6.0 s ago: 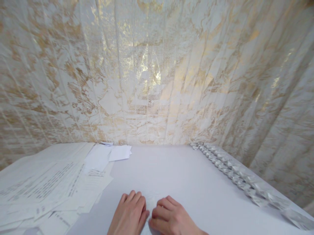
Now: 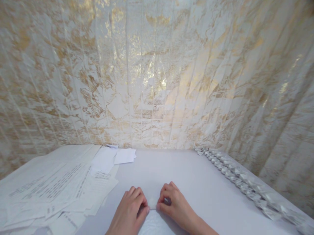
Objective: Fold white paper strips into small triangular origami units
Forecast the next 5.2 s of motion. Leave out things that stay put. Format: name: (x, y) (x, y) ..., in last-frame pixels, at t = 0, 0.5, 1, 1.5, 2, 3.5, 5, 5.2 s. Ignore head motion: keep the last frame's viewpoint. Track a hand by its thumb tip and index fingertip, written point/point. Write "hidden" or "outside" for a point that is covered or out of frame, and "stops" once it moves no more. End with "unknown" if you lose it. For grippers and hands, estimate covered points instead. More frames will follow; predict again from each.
small white folded paper piece: (153, 204) (152, 203) (151, 202) (149, 199) (153, 201) (153, 193) (153, 199) (153, 198)
left hand: (147, 206)/(147, 211) (148, 200)/(146, 207) (146, 200)/(147, 204) (144, 197)/(147, 202) (145, 198)/(150, 198) unknown
right hand: (160, 206)/(159, 208) (159, 202)/(158, 205) (160, 202)/(157, 203) (156, 206)/(148, 208) (167, 213)/(159, 216) (153, 201)/(148, 195) (157, 206)/(147, 199) (157, 205)/(151, 195)

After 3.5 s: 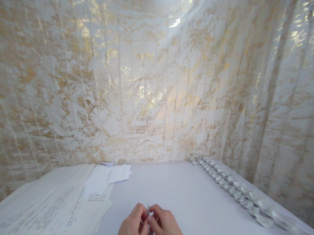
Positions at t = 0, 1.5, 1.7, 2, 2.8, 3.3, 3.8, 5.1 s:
small white folded paper piece: (148, 211) (147, 218) (147, 217) (151, 217) (150, 222) (150, 215) (154, 219) (151, 219)
right hand: (149, 220)/(144, 215) (151, 225)/(141, 219) (152, 224)/(145, 214) (152, 217)/(151, 210) (154, 211)/(156, 217) (153, 212)/(154, 210) (153, 228)/(150, 211) (152, 223)/(150, 220)

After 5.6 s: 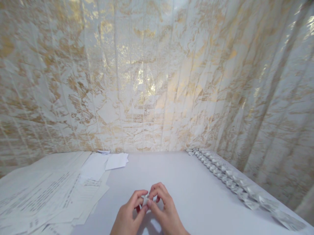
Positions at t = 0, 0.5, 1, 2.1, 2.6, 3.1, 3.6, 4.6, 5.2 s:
left hand: (149, 201)/(148, 196) (151, 201)/(147, 207) (151, 199)/(150, 207) (149, 200)/(146, 206) (148, 198)/(146, 200) (149, 203)/(145, 211) (147, 197)/(146, 213) (146, 197)/(146, 196) (145, 195)/(142, 204)
right hand: (147, 199)/(149, 206) (146, 198)/(149, 200) (146, 200)/(148, 200) (149, 196)/(150, 202) (148, 197)/(152, 201) (150, 193)/(153, 199) (149, 196)/(153, 202) (150, 197)/(150, 199) (148, 198)/(153, 200)

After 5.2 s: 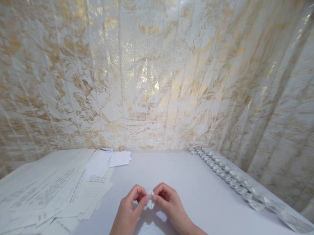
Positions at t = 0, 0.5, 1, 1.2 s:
left hand: (149, 193)/(146, 201) (152, 195)/(150, 201) (151, 192)/(148, 207) (150, 190)/(148, 205)
right hand: (152, 196)/(156, 198) (152, 195)/(156, 195) (152, 191)/(154, 203) (153, 189)/(157, 199)

